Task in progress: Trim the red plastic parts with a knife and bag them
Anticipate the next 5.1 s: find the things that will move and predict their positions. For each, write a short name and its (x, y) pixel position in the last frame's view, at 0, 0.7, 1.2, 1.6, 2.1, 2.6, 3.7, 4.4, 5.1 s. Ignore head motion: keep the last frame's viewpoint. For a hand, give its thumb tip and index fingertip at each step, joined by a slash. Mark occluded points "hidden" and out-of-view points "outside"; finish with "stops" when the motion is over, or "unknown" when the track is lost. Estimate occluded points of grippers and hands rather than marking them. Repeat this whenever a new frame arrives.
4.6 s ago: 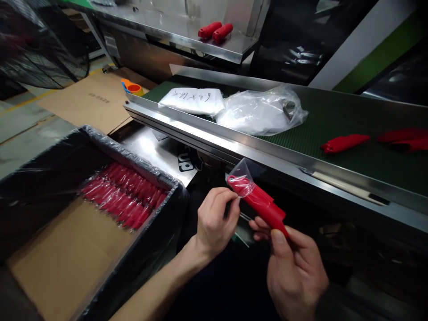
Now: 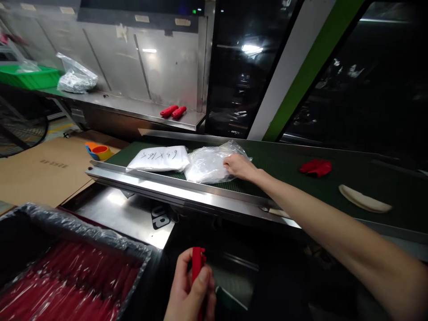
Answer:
red plastic part: (198, 278) (201, 311) (204, 318) outside outside (242, 320) outside (262, 295) (261, 299)
small clear plastic bag: hidden hidden (242, 219) (232, 276) (243, 277) (244, 283) hidden outside outside
left hand: (205, 260)/(200, 254) (209, 287)/(202, 255) (198, 277)/(211, 265) (237, 292)/(233, 313) (246, 293)/(232, 293) (234, 283)/(234, 297) (239, 252)/(237, 252) outside outside
right hand: (222, 171)/(224, 167) (227, 168)/(230, 168) (236, 227)/(238, 235) (233, 284)/(234, 302) (253, 268)/(255, 281) (250, 278)/(253, 291) outside (287, 316)/(282, 316) (290, 317)/(285, 315)

